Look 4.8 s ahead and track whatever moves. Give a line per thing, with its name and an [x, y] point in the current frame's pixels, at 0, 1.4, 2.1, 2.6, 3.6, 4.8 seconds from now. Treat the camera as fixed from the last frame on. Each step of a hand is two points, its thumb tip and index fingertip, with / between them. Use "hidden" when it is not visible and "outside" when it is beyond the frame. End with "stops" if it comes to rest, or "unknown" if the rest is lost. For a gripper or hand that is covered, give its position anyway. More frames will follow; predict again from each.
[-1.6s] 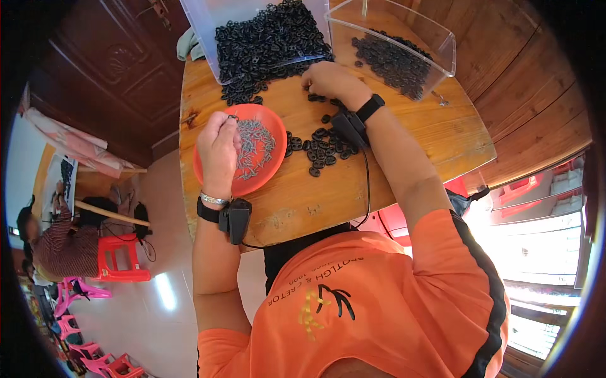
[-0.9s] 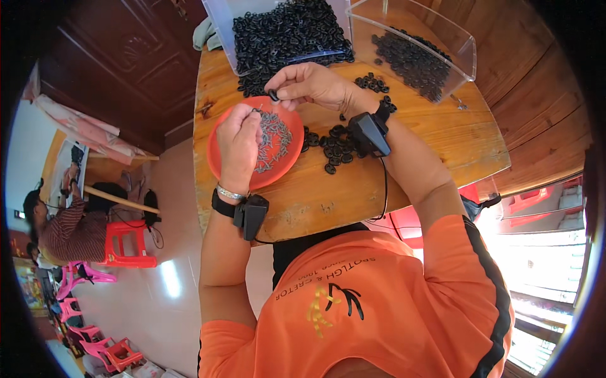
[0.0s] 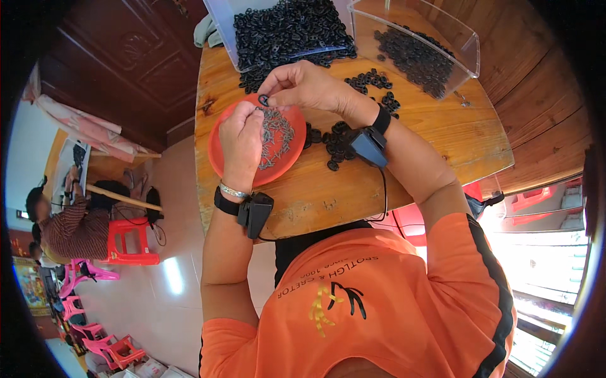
left hand: [258, 112]/[261, 121] [246, 107]/[258, 114] [246, 112]/[259, 115] [246, 107]/[260, 111] [249, 107]/[260, 112] [259, 110]/[264, 114]
right hand: [270, 104]/[261, 97] [262, 118]/[252, 103] [265, 123]/[261, 113] [268, 102]/[264, 95] [331, 87]/[332, 82] [266, 109]/[268, 106]

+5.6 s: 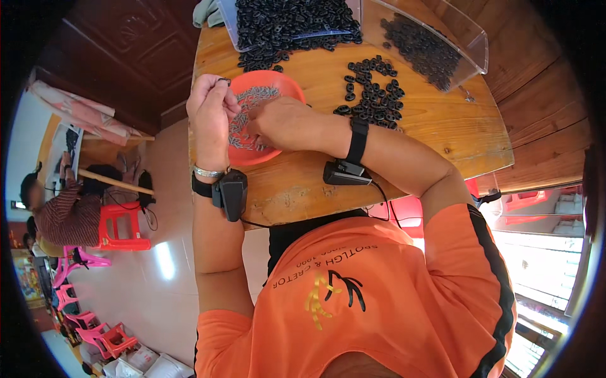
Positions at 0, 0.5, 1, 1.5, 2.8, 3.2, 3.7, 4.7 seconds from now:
black plastic oval piece: [223, 81] [228, 81] [231, 81] [236, 84] [260, 89] stops
small metal spring: hidden hidden hidden [254, 89] [264, 87] stops
right hand: [265, 143]/[260, 136] [262, 144]/[256, 139] [260, 112]/[259, 107] [256, 97]/[268, 104] [270, 84]/[272, 82] [271, 86]/[273, 83] [271, 85]/[273, 83] [273, 84]/[278, 79]

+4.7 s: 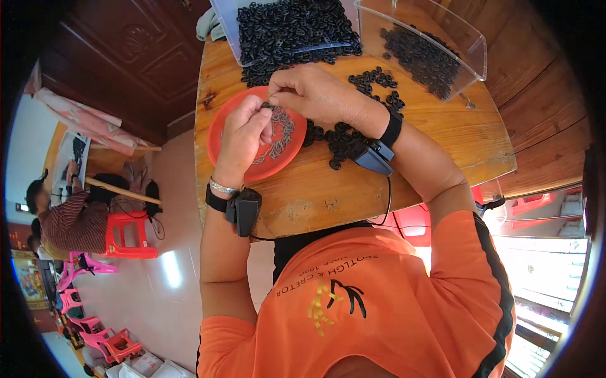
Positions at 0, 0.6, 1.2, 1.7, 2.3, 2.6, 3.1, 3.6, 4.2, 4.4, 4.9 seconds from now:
black plastic oval piece: [266, 106] [266, 110] [250, 106] [255, 103] [270, 107] [271, 110] [267, 112] [279, 118] [284, 119] stops
black plastic oval piece: hidden hidden hidden hidden [293, 92] [282, 110] [290, 109] stops
left hand: [267, 110]/[268, 115] [267, 114]/[267, 125] [251, 111]/[253, 119] [254, 107]/[257, 116] [266, 110]/[276, 117] [268, 114]/[279, 119] [262, 113]/[273, 121] [279, 122]/[282, 130] [283, 124]/[285, 132] stops
right hand: [275, 100]/[279, 96] [273, 105]/[276, 99] [323, 62]/[325, 60] [349, 78]/[351, 73] [299, 97]/[291, 84] [290, 110]/[282, 104] [301, 105]/[287, 103] [299, 104]/[287, 99] [296, 108]/[288, 103] stops

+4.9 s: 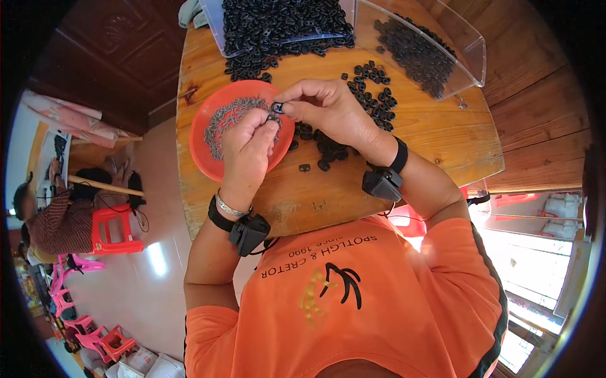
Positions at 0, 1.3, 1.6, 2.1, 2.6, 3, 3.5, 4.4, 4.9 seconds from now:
left hand: [272, 123]/[274, 129] [269, 122]/[278, 131] [269, 120]/[279, 131] [266, 121]/[280, 126] [259, 124]/[275, 122] [252, 116]/[271, 118] unknown
right hand: [285, 108]/[276, 102] [280, 129]/[273, 108] [281, 127]/[273, 108] [283, 135]/[275, 117] [278, 139]/[271, 121] [298, 97]/[289, 80] [359, 53]/[357, 46] [347, 72]/[348, 70] [297, 96]/[291, 93]

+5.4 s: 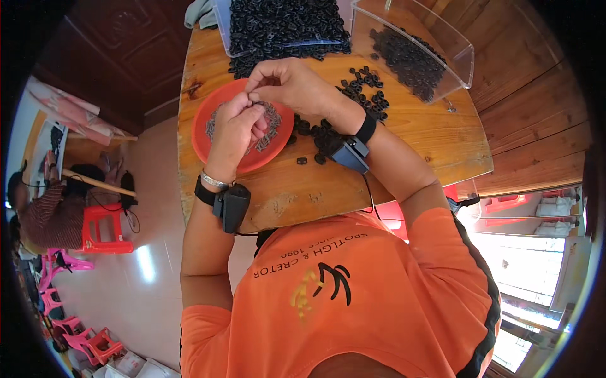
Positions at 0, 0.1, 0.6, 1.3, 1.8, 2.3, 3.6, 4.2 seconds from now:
black plastic oval piece: [255, 103] [244, 95] [235, 94] [247, 100] [247, 98] [242, 97] [245, 100] [250, 99]
left hand: [257, 104]/[261, 111] [246, 99]/[252, 106] [230, 93]/[238, 103] [241, 102]/[246, 111] [241, 98]/[247, 106] [240, 99]/[244, 107] [234, 100]/[242, 105] [245, 102]/[249, 107]
right hand: [254, 96]/[251, 93] [257, 88]/[254, 85] [266, 140]/[258, 134] [257, 108]/[255, 106] [255, 102]/[258, 100] [259, 91]/[257, 94] [256, 104]/[257, 99] [259, 97]/[265, 97]

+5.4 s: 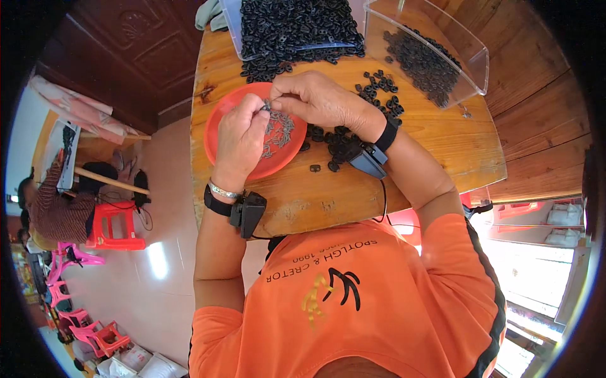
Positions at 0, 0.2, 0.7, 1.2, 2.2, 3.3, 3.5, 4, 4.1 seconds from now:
black plastic oval piece: [265, 107] [265, 107] [266, 109] [268, 110] [269, 112] [253, 99] [251, 99] [254, 102] [254, 103]
left hand: [264, 114]/[260, 116] [265, 115]/[260, 116] [267, 117]/[263, 116] [268, 118]/[263, 117] [269, 120]/[265, 118] [253, 103]/[257, 109] stops
right hand: [277, 105]/[280, 101] [280, 105]/[281, 101] [283, 105]/[284, 102] [285, 107]/[284, 104] [284, 110]/[285, 108] [311, 142]/[306, 138] [307, 147]/[303, 141] [312, 136]/[300, 129] [313, 134]/[296, 126]

